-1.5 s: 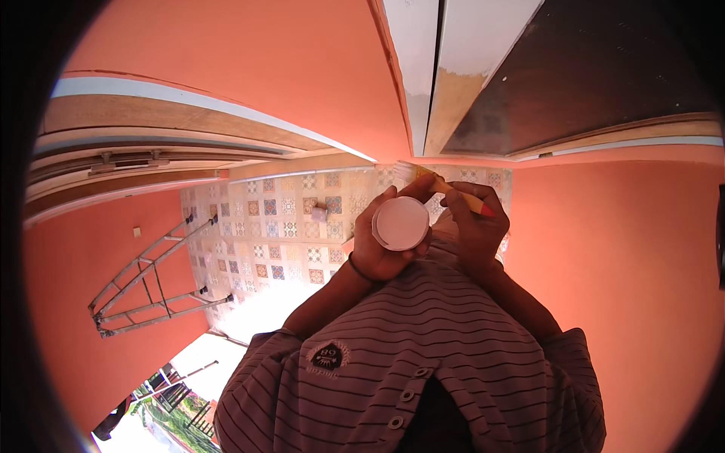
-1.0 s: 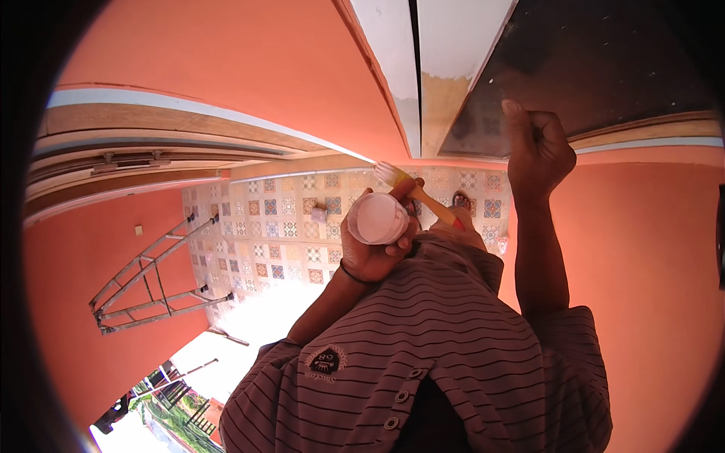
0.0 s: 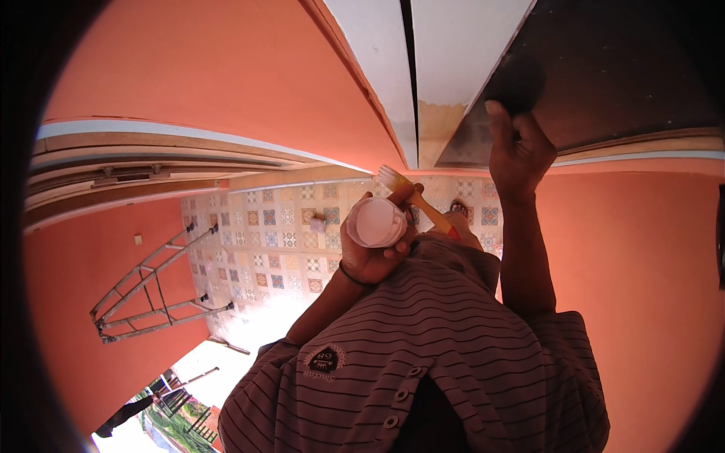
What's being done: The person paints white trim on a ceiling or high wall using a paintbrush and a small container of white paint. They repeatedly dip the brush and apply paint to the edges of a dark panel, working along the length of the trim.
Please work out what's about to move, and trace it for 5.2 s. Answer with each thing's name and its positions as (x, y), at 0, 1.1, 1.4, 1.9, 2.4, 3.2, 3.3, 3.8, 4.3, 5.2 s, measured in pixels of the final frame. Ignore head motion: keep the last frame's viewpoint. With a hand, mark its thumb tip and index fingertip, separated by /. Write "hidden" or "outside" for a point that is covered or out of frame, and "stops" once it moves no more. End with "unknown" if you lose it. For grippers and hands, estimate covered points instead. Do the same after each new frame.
yellow paintbrush with red tip: (419, 200) (426, 200) (419, 202) (414, 203) (414, 204) (413, 206) (413, 207) (415, 201) (416, 200) (436, 196)
right hand: (488, 105)/(506, 142) (504, 142)/(517, 172) (477, 111)/(487, 144) (480, 141)/(502, 163) (634, 139)/(609, 162) (481, 107)/(497, 144) (482, 109)/(496, 145) (492, 133)/(506, 159) (631, 143)/(603, 161) (429, 211)/(436, 182)

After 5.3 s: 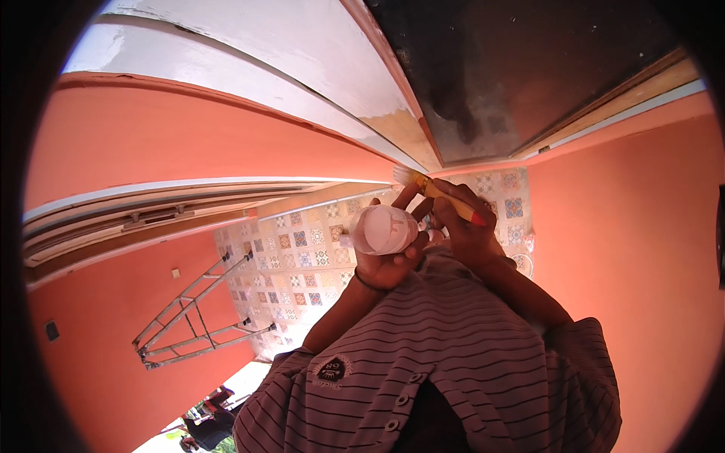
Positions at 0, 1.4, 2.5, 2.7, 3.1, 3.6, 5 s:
yellow paintbrush with red tip: (438, 195) (530, 189) (474, 208) (471, 205) (500, 181) (494, 219) (482, 247)
small plastic cup of white paint: (384, 230) (455, 194) (445, 196) (444, 194) (437, 194) (434, 204) (430, 235)
left hand: (370, 199)/(414, 183) (415, 166)/(458, 169) (403, 168)/(440, 167) (402, 167)/(437, 167) (399, 166)/(435, 168) (402, 170)/(437, 174) (394, 214)/(428, 213)
right hand: (436, 205)/(438, 183) (519, 194)/(522, 168) (459, 209)/(450, 194) (457, 208)/(448, 193) (490, 189)/(494, 164) (476, 223)/(477, 203) (477, 249)/(477, 233)

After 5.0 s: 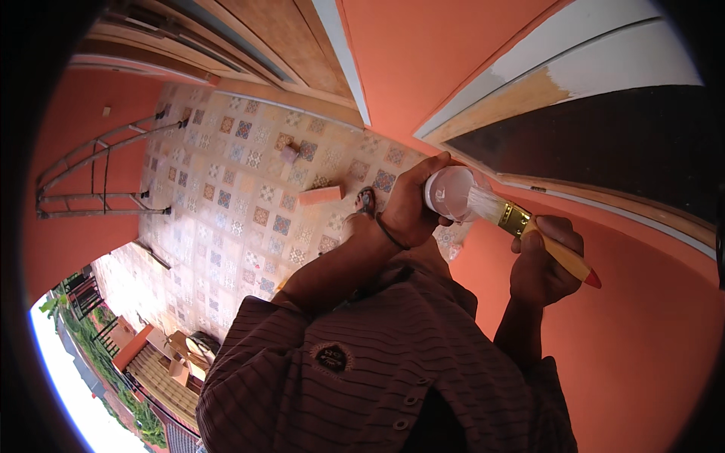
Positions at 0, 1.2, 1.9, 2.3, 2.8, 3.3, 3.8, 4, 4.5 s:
yellow paintbrush with red tip: (535, 232) (590, 148) (569, 136) (558, 130) (569, 124) (577, 122) (583, 120) (579, 142) (545, 141)
small plastic cup of white paint: (457, 193) (437, 201) (402, 202) (400, 203) (396, 202) (393, 200) (388, 197) stops
left hand: (435, 151)/(465, 172) (422, 161)/(458, 183) (379, 170)/(417, 182) (377, 173)/(414, 184) (373, 172)/(408, 184) (369, 170)/(406, 181) (365, 167)/(402, 177) stops
right hand: (526, 231)/(540, 218) (580, 149)/(604, 141) (555, 120)/(566, 112) (546, 118)/(555, 110) (551, 109)/(565, 100) (554, 107)/(574, 98) (558, 107)/(580, 101) (555, 123)/(577, 120) (539, 133)/(544, 120)

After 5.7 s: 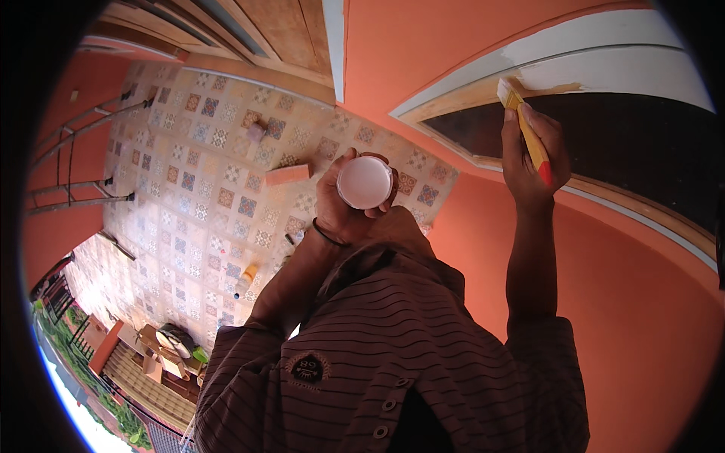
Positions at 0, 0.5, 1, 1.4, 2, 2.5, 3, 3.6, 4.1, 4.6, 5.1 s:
yellow paintbrush with red tip: (526, 125) (537, 122) (532, 119) (542, 126) (650, 139) (593, 124) (594, 133) (573, 146) (569, 138) (539, 129) (507, 137)
small plastic cup of white paint: (365, 182) (355, 178) (358, 178) (358, 179) (360, 177) (359, 172) (355, 172) (350, 170) (347, 165) (337, 167) (335, 168)
left hand: (344, 149)/(384, 164) (335, 144)/(375, 160) (337, 142)/(377, 160) (337, 143)/(377, 161) (340, 141)/(381, 155) (340, 136)/(382, 151) (338, 137)/(379, 150) (335, 134)/(379, 149) (340, 127)/(380, 148) (329, 132)/(371, 148) (325, 134)/(370, 149)
right hand: (513, 112)/(525, 108) (527, 109)/(545, 104) (515, 104)/(536, 106) (523, 112)/(543, 114) (623, 107)/(636, 119) (573, 105)/(586, 111) (571, 109)/(588, 117) (549, 122)/(573, 133) (552, 115)/(575, 124) (516, 109)/(546, 129) (498, 120)/(515, 131)

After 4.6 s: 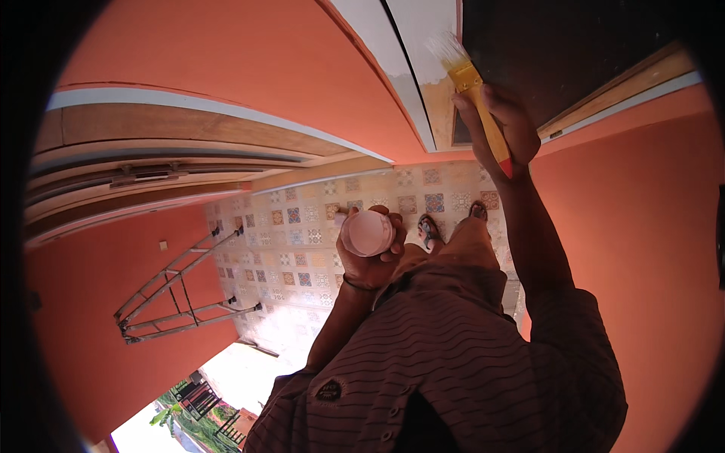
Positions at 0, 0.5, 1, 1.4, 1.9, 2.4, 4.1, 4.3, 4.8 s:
yellow paintbrush with red tip: (478, 101) (473, 126) (486, 117) (478, 108) (498, 80) (480, 108) (520, 37) hidden hidden
small plastic cup of white paint: (367, 233) (364, 235) (366, 238) (367, 238) (367, 234) (366, 233) (372, 225) (373, 218) (374, 216)
left hand: (349, 212)/(382, 207) (346, 215)/(381, 209) (348, 214)/(378, 212) (348, 215)/(379, 213) (349, 211)/(380, 209) (349, 210)/(379, 209) (355, 206)/(382, 207) (355, 198)/(382, 201) (357, 197)/(383, 197)
right hand: (450, 102)/(480, 97) (455, 118)/(473, 116) (468, 117)/(481, 109) (467, 104)/(463, 93) (477, 66)/(479, 53) (473, 112)/(470, 98) (500, 19)/outside unknown

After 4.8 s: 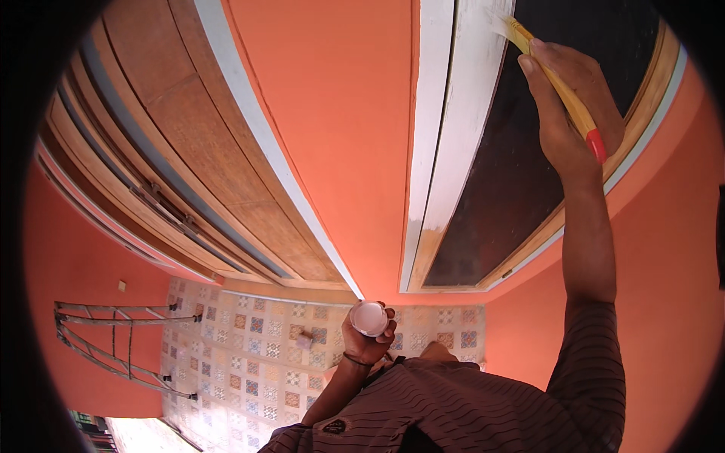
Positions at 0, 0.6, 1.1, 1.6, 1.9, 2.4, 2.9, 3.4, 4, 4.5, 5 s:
yellow paintbrush with red tip: (552, 77) (544, 75) (548, 45) (529, 125) (541, 19) (532, 48) (488, 148) (508, 90) (476, 176) (535, 122) (497, 167)
right hand: (528, 62)/(534, 49) (521, 76)/(517, 58) (536, 34)/(527, 13) (517, 120)/(508, 106) (518, 24)/(513, 11) (522, 39)/(509, 15) (495, 150)/(475, 133) (488, 92)/(488, 76) (462, 174)/(469, 165) (518, 113)/(517, 100) (485, 169)/(480, 157)

